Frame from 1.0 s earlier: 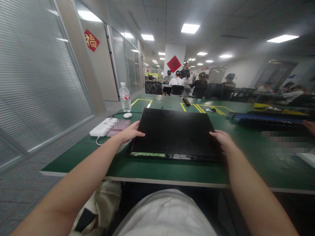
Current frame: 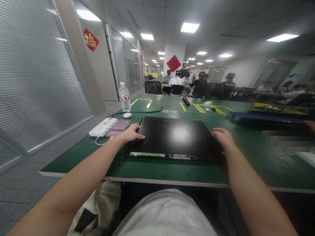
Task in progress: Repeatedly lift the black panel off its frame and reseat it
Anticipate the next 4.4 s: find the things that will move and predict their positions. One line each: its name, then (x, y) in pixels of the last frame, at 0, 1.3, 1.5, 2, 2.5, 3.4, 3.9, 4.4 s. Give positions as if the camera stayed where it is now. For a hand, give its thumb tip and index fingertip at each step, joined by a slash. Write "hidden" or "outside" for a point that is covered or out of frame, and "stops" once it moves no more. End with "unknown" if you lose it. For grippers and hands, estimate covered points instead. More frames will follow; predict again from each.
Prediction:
right hand: (212, 134)/(212, 130) (211, 136)/(208, 136) stops

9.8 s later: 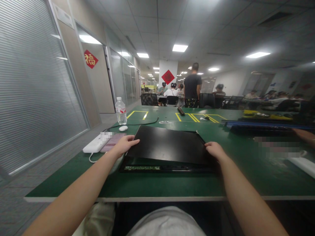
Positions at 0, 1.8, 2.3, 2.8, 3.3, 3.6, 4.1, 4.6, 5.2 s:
thin black display panel: (168, 144) (205, 128) (221, 133) (222, 136) (219, 134) stops
left hand: (143, 141)/(141, 140) (138, 148)/(139, 144) (138, 149)/(139, 146) (137, 148)/(139, 145) (137, 149)/(140, 146) stops
right hand: (208, 149)/(203, 146) (226, 133)/(224, 133) (232, 137)/(236, 138) (229, 139)/(234, 137) (224, 141)/(225, 137) (219, 142)/(220, 137) (218, 143)/(218, 138) (219, 142)/(220, 139) (222, 138)/(227, 138)

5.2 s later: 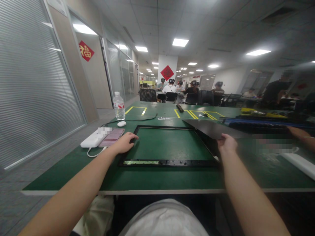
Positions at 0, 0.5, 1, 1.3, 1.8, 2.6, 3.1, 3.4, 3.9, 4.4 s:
thin black display panel: (217, 130) (194, 125) (176, 126) (172, 127) (170, 125) (170, 135) stops
left hand: (134, 145)/(139, 140) (137, 135)/(137, 131) (135, 129)/(136, 127) (136, 132)/(134, 123) (137, 133)/(131, 124) (139, 142)/(135, 133) stops
right hand: (220, 134)/(225, 134) (216, 130)/(218, 129) unknown

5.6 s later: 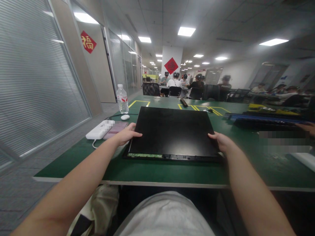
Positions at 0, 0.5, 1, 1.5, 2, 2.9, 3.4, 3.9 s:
thin black display panel: (174, 130) (174, 128) (172, 126) (167, 128) (168, 128) (169, 132) stops
left hand: (144, 137)/(140, 127) (143, 135)/(139, 126) (140, 128)/(137, 122) (138, 126)/(136, 124) (138, 126)/(135, 124) (141, 130)/(138, 127) stops
right hand: (206, 136)/(204, 133) (205, 135)/(204, 133) (204, 135)/(202, 132) (207, 131)/(205, 130) (209, 129)/(208, 126) (212, 128)/(210, 130) (213, 128)/(212, 131) (211, 130)/(211, 132)

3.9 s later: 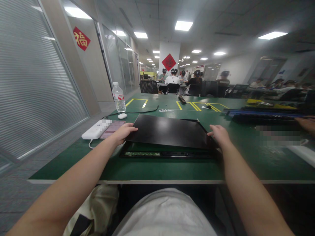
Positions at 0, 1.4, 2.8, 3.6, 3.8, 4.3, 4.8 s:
left hand: (140, 130)/(138, 127) (140, 132)/(139, 130) (140, 133)/(137, 130) (138, 131)/(137, 130) (139, 132)/(137, 128) (136, 129)/(135, 127) (134, 133)/(134, 131)
right hand: (209, 126)/(209, 129) (208, 132)/(207, 133) (208, 138)/(203, 133) stops

